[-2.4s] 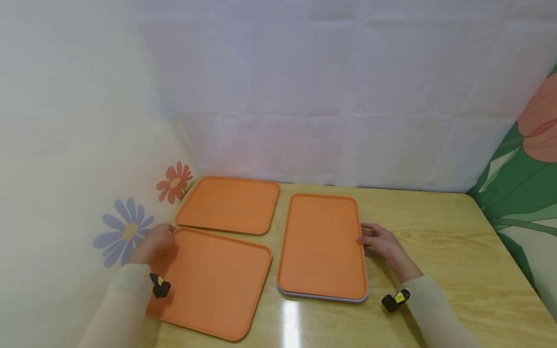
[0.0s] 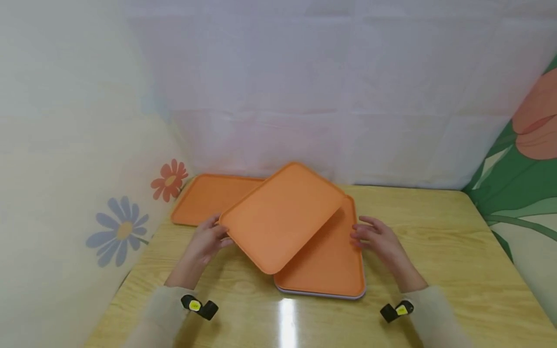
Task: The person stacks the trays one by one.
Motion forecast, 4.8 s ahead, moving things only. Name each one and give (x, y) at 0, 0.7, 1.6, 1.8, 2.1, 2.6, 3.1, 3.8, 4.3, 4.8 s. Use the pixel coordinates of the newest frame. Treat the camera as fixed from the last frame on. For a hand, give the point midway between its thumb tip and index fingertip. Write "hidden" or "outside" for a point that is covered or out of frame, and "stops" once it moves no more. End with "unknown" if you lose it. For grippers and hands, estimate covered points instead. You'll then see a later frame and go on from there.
orange plastic tray: (284, 215) (304, 213) (318, 223) (319, 228) (322, 235) (325, 237) (324, 236) stops
left hand: (212, 219) (237, 224) (255, 230) (257, 230) (263, 224) (266, 219) stops

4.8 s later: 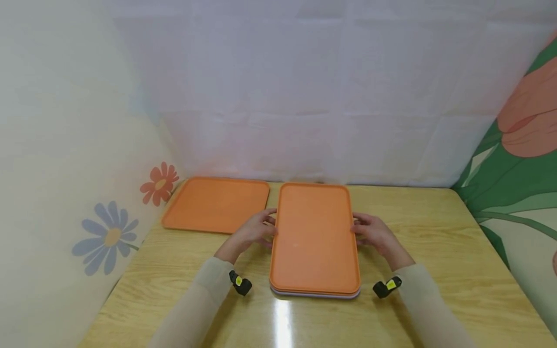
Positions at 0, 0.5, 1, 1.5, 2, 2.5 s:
left hand: (260, 219) (260, 221) (261, 222) (261, 223) (261, 223) (241, 215)

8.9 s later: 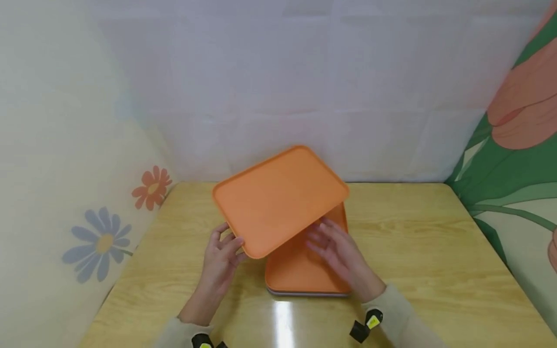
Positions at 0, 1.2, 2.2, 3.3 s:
orange plastic tray: (280, 199) (308, 206) (311, 228) hidden
left hand: (221, 230) (226, 213) (252, 215) unknown
right hand: (301, 221) (328, 207) (330, 213) unknown

